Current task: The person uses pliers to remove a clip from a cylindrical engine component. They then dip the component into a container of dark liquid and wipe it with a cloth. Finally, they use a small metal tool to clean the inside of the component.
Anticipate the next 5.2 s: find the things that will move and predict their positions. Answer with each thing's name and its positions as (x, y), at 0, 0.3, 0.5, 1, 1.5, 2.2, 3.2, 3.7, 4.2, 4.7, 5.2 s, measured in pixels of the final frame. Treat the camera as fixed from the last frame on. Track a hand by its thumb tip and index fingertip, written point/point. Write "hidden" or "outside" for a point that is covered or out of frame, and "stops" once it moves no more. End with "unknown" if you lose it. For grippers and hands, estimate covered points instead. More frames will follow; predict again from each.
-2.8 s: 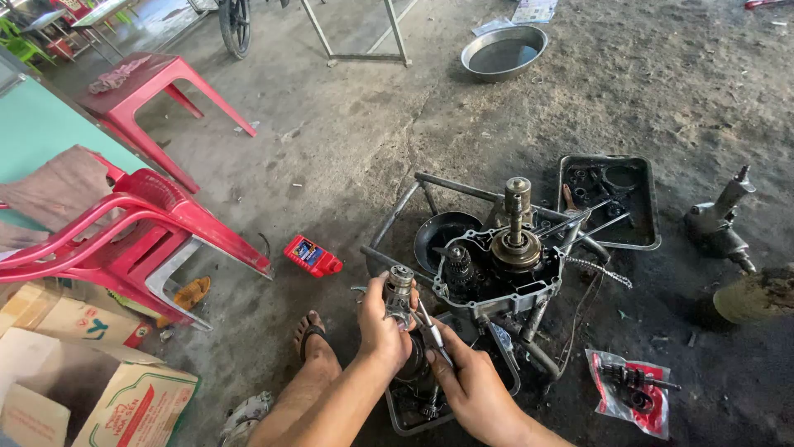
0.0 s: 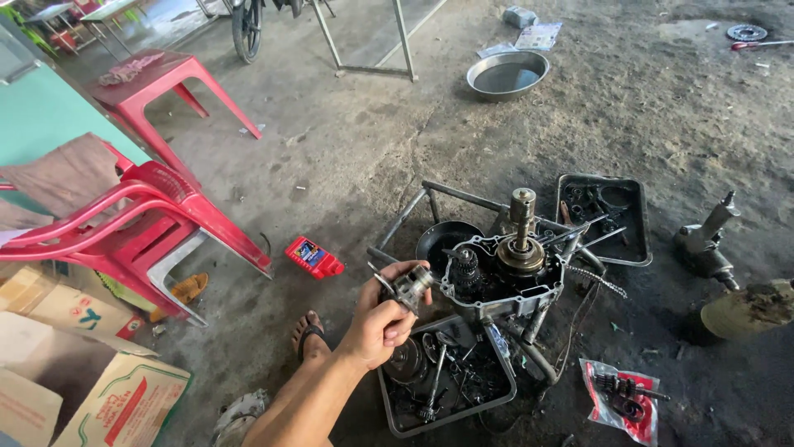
cylindrical metal shift drum with forks: (408, 287) (400, 291) (395, 290) (403, 285) (424, 304) (435, 307) (445, 315) (457, 342) (440, 349) (441, 345) (448, 339)
combination pliers with dark teal handles: hidden hidden hidden (503, 356) (461, 381) (466, 374) (483, 374) (507, 386) (569, 369) (513, 400) (488, 414)
left hand: (404, 309)/(423, 265) (392, 317)/(416, 269) (386, 314)/(411, 264) (396, 299)/(419, 262) (414, 322)/(438, 284) (434, 326)/(448, 291) (446, 335)/(456, 289) (452, 365)/(468, 328) (433, 367)/(448, 333) (434, 367)/(455, 336) (444, 364)/(462, 325)

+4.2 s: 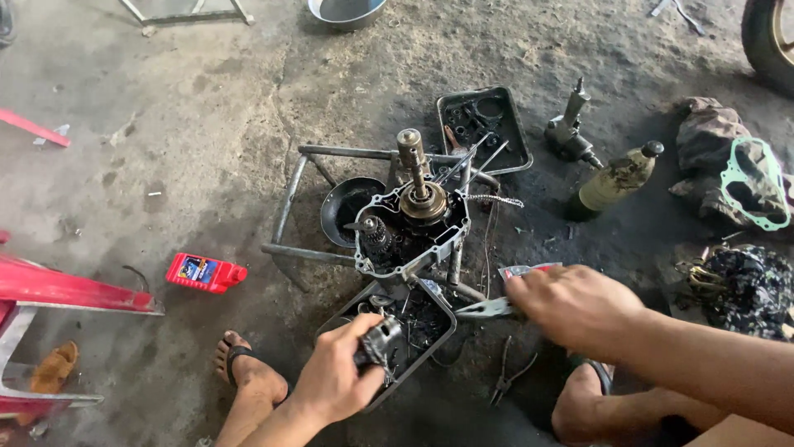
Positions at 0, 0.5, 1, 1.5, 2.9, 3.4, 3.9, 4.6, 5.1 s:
cylindrical metal shift drum with forks: (378, 340) (378, 335) (383, 327) (391, 324) (398, 331) (401, 330) (403, 327) (412, 341) (414, 344)
combination pliers with dark teal handles: (502, 307) (463, 356) (444, 377) (450, 374) (454, 380) (461, 366) (465, 355) (477, 358) (478, 360)
left hand: (377, 363)/(381, 321) (379, 362)/(389, 319) (387, 356)/(392, 305) (400, 350)/(402, 292) (402, 358)/(404, 297) (400, 358)/(415, 303) (408, 353)/(413, 301) (419, 368)/(411, 307) (423, 372)/(413, 306)
right hand: (545, 311)/(509, 274) (469, 387)/(477, 358) (459, 405)/(448, 404) (463, 394)/(452, 397) (455, 405)/(467, 419) (471, 389)/(480, 359) (490, 384)/(493, 363) (509, 387)/(507, 364) (510, 388)/(499, 360)

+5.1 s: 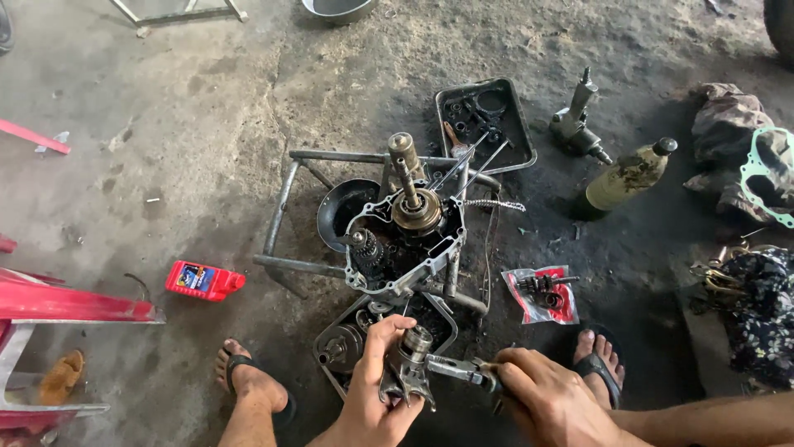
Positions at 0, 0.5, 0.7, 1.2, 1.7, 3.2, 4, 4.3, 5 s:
cylindrical metal shift drum with forks: (411, 360) (407, 355) (407, 352) (401, 348) (403, 349) (402, 391) (397, 355) stops
combination pliers with dark teal handles: (479, 374) (473, 375) (471, 370) (461, 360) (461, 362) (539, 365) (465, 397) (465, 397) (462, 388)
left hand: (420, 390)/(409, 321) (423, 382)/(404, 320) (416, 379)/(404, 314) (415, 369)/(399, 309) (415, 369)/(402, 311) (386, 399)/(424, 360) (405, 381)/(408, 324) (408, 381)/(409, 323) (411, 368)/(406, 319)
right hand: (512, 403)/(501, 374) (505, 399)/(491, 369) (498, 391)/(488, 365) (493, 385)/(491, 363) (488, 386)/(490, 364) (565, 382)/(571, 378) (481, 427)/(487, 436) (480, 422)/(494, 437) (471, 410)/(493, 430)

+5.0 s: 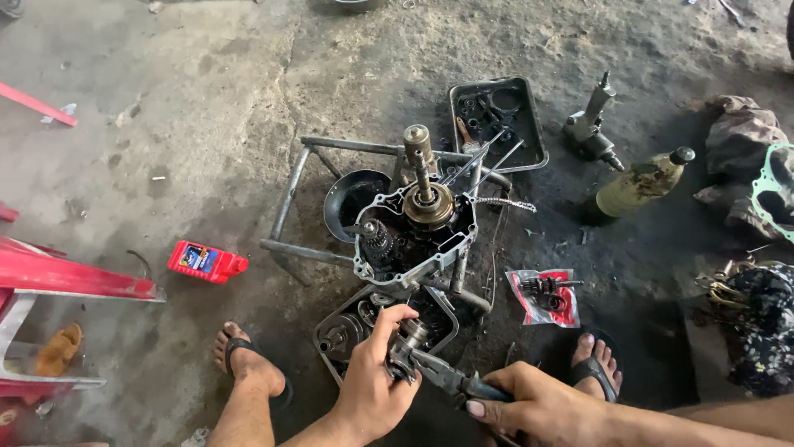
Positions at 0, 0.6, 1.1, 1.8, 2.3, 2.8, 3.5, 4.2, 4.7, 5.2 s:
cylindrical metal shift drum with forks: (406, 346) (412, 352) (413, 353) (422, 377) (423, 393) (419, 389) (415, 377) (420, 391) (425, 407) (424, 411)
combination pliers with dark teal handles: (464, 386) (467, 393) (467, 396) (483, 405) (485, 410) (480, 406) (475, 408) (479, 408) (482, 424) (482, 424)
left hand: (415, 364)/(412, 315) (419, 372)/(419, 321) (419, 372)/(420, 321) (425, 389)/(434, 338) (404, 403)/(441, 352) (399, 404)/(437, 355) (411, 404)/(437, 360) (414, 418)/(443, 375) (420, 427)/(449, 393) (407, 427)/(449, 398)
right hand: (473, 409)/(493, 430) (474, 413)/(493, 432) (473, 420)/(491, 435) (489, 430)/(503, 439) (491, 435)/(513, 445) (486, 432)/(506, 442) (492, 430)/outside (490, 429)/(526, 442) (498, 443)/outside (496, 442)/outside

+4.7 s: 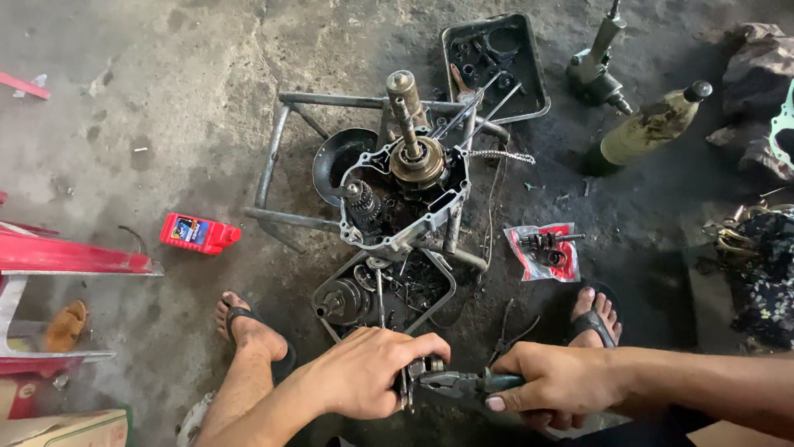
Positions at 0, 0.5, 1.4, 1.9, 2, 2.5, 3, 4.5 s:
cylindrical metal shift drum with forks: (417, 372) (416, 376) (397, 330) (397, 295) (390, 282) (322, 264) (313, 264) (320, 266)
combination pliers with dark teal handles: (476, 385) (475, 385) (476, 336) (432, 238) (426, 227) (378, 243) (381, 258) (390, 272)
left hand: (412, 392)/(441, 357) (400, 392)/(441, 362) (390, 357)/(415, 307) (399, 311)/(403, 282) (377, 283)/(391, 265) (295, 259)/(308, 241) (287, 266)/(295, 245) (293, 271)/(302, 249)
right hand: (492, 402)/(512, 413) (490, 402)/(517, 414) (485, 361)/(499, 368) (415, 280)/(422, 278) (405, 269)/(408, 267) (382, 269)/(411, 254) (400, 281)/(408, 262) (414, 292)/(418, 273)

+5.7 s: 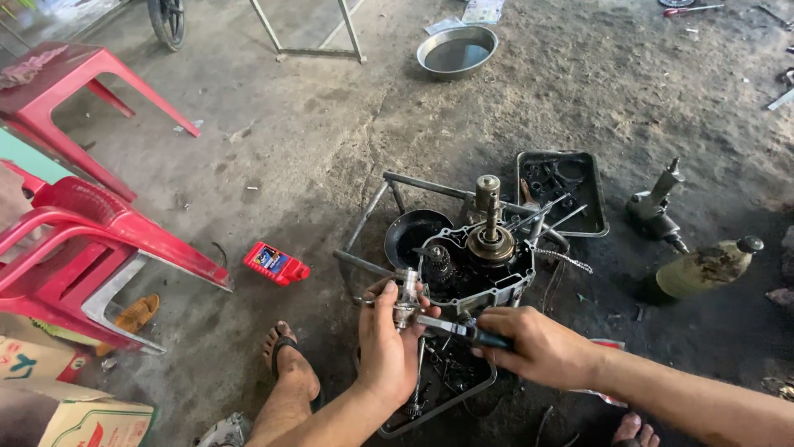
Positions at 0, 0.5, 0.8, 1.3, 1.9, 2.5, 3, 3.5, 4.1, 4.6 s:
cylindrical metal shift drum with forks: (406, 298) (412, 299) (414, 301) (419, 303) (460, 343) (546, 390) (559, 387) (566, 385) (566, 376) (625, 366)
combination pliers with dark teal handles: (468, 333) (467, 325) (469, 330) (467, 350) (645, 370) (609, 390) (644, 392) (657, 392) (667, 409) (718, 394)
left hand: (388, 285)/(401, 282) (396, 288)/(401, 284) (401, 290)/(403, 286) (404, 290)/(410, 288) (451, 324)/(459, 320) (544, 378)/(542, 376) (551, 369)/(555, 371) (557, 364)/(561, 365) (563, 353)/(569, 362) (605, 331)/(635, 366)
right hand: (479, 356)/(484, 340) (476, 350)/(493, 339) (474, 351)/(492, 341) (483, 372)/(485, 348) (656, 395)/(660, 387) (611, 409)/(623, 410) (653, 412)/(650, 410) (668, 413)/(667, 412) (681, 433)/(676, 428) (629, 383)/(622, 349)

